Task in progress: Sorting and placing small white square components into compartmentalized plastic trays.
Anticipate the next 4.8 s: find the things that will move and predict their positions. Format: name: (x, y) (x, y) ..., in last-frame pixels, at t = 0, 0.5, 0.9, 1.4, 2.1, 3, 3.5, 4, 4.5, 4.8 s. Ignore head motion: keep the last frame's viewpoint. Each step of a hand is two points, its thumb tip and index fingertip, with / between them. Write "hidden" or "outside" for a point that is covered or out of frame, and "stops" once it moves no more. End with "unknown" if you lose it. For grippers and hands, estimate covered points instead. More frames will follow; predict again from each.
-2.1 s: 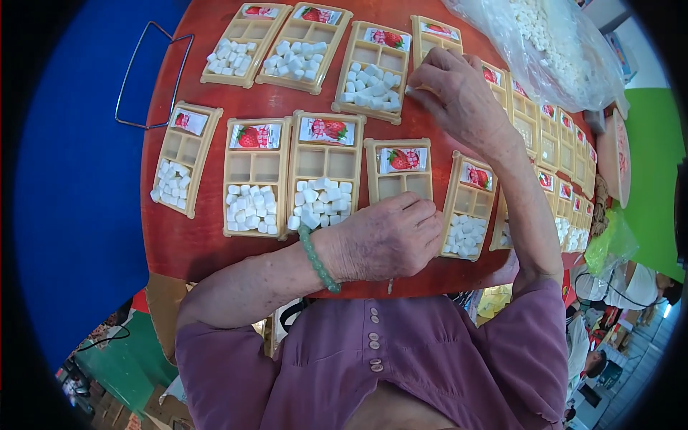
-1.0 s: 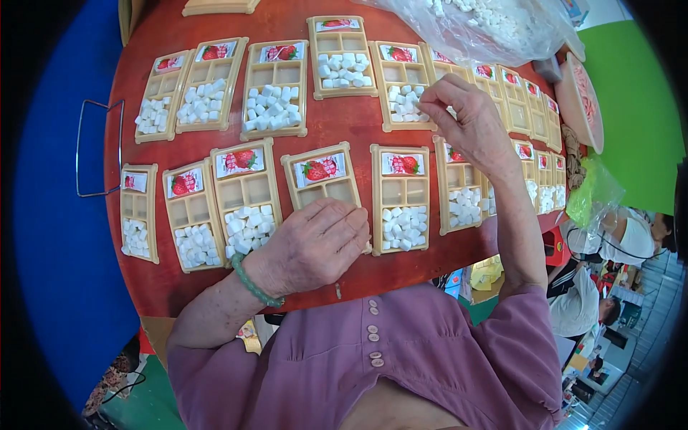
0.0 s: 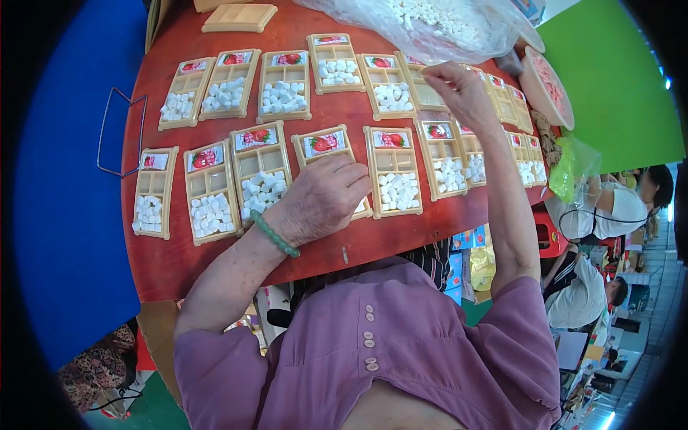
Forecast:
small bunch of white cubes: hidden hidden hidden hidden (398, 83) (392, 84) (389, 84) (409, 84) (404, 96) (400, 96)
left hand: (358, 193)/(364, 186) (349, 206)/(361, 197) (347, 210)/(359, 196) (350, 210)/(361, 197) (347, 209)/(361, 196) (350, 210)/(361, 196) stops
right hand: (427, 80)/(424, 75) (448, 35)/(448, 33) (385, 24)/(398, 32) (390, 29)/(384, 27) (386, 85)/(385, 85) (384, 89)/(385, 88) (380, 85)/(385, 87) (396, 89)/(396, 87) (402, 99)/(398, 96) (399, 99)/(397, 92)

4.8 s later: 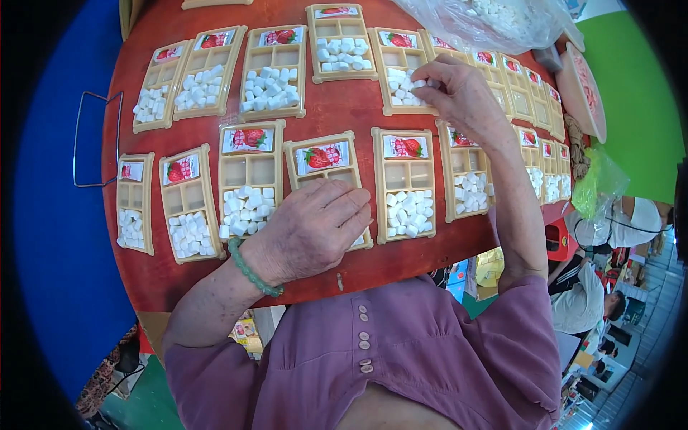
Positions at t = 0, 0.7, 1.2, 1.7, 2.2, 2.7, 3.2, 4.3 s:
small bunch of white cubes: (421, 84) (408, 84) (415, 78) (422, 80) (430, 81) (475, 81) hidden (454, 77)
right hand: (420, 87)/(417, 78) (409, 87)/(406, 78) (405, 86)/(399, 84) (397, 95)/(394, 91) (413, 86)/(409, 82) (460, 80)/(454, 75) (449, 71)/(444, 63) (452, 4)/(460, 5)

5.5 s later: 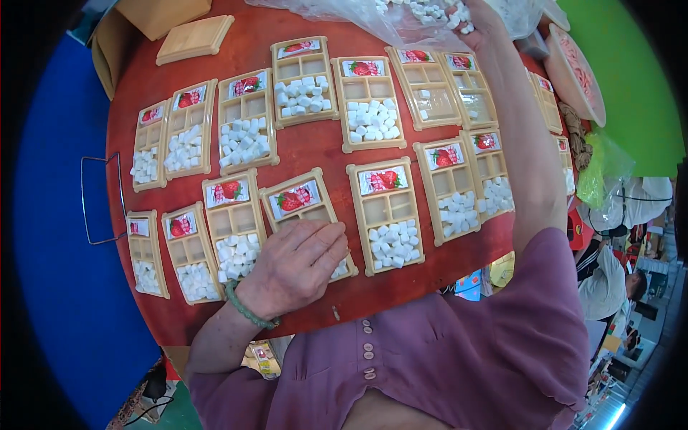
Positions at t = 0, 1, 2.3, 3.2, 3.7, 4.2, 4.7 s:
handful of white cubes: (459, 17) (440, 68) (437, 102) stops
handful of white cubes: hidden hidden (466, 24) (465, 91) hidden hidden hidden
right hand: outside (420, 60)/(419, 56) (462, 3)/(453, 7) (451, 74)/(442, 74) (453, 77)/(440, 75) (462, 94)/(459, 86) (453, 84)/(452, 78)

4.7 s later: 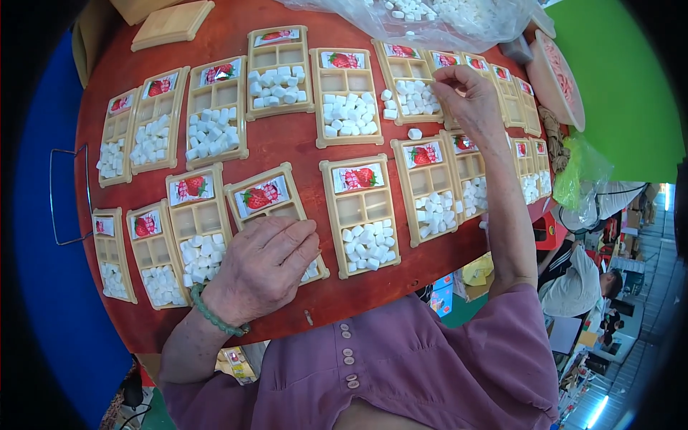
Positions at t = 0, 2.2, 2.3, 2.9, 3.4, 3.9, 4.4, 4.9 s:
left hand: (305, 253)/(314, 242) (303, 252)/(311, 239) (304, 253)/(310, 240) (304, 248)/(312, 236) (303, 246)/(311, 234) (298, 240)/(305, 226) (406, 149)/(411, 93) (410, 164)/(404, 89)
right hand: (436, 83)/(435, 76) (462, 98)/(462, 94) (480, 99)/(480, 96) (422, 135)/(423, 127) (451, 113)/(451, 106) (428, 113)/(431, 81) (406, 141)/(418, 91) (412, 150)/(416, 101)

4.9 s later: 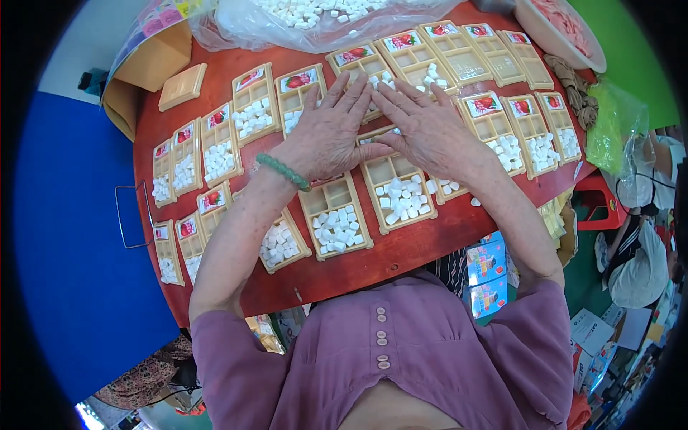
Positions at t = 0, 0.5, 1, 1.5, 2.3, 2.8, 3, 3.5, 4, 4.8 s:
single white cube: (475, 201) (475, 201) (475, 201) (475, 201) (475, 201) (475, 201) (475, 201) (477, 202) (457, 120) hidden
left hand: (387, 151)/(366, 84) (383, 156)/(367, 90) (376, 163)/(360, 97) (397, 148)/(376, 76) (385, 127)/(360, 65) (350, 113)/(349, 94) (349, 110)/(346, 92) (360, 216)/(371, 185) (477, 280)/(489, 265) (482, 287)/(477, 283)
right hand: (384, 138)/(376, 91) (382, 140)/(382, 94) (527, 163)/(531, 133) (495, 204)/(494, 178) (485, 207)/(486, 179) (488, 201)/(496, 181) (490, 201)/(496, 194) (472, 204)/(480, 195) (460, 124)/(462, 116) (388, 72)/(391, 71)

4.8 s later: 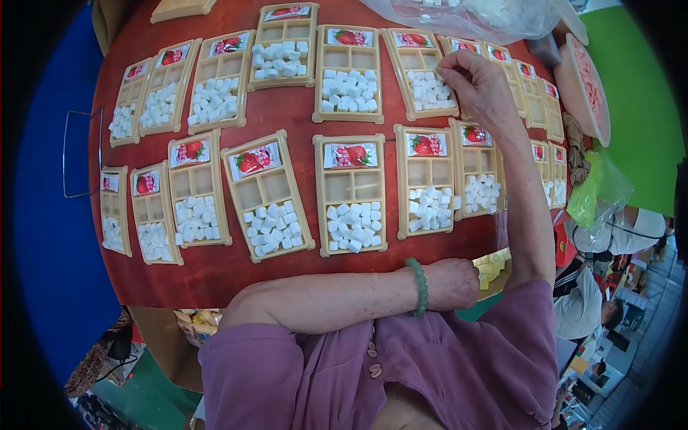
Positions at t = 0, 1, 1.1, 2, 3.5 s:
right hand: (441, 70)/(442, 70) (440, 89)/(441, 73) (427, 98)/(430, 80) (463, 83)/(462, 77) (444, 95)/(443, 90)

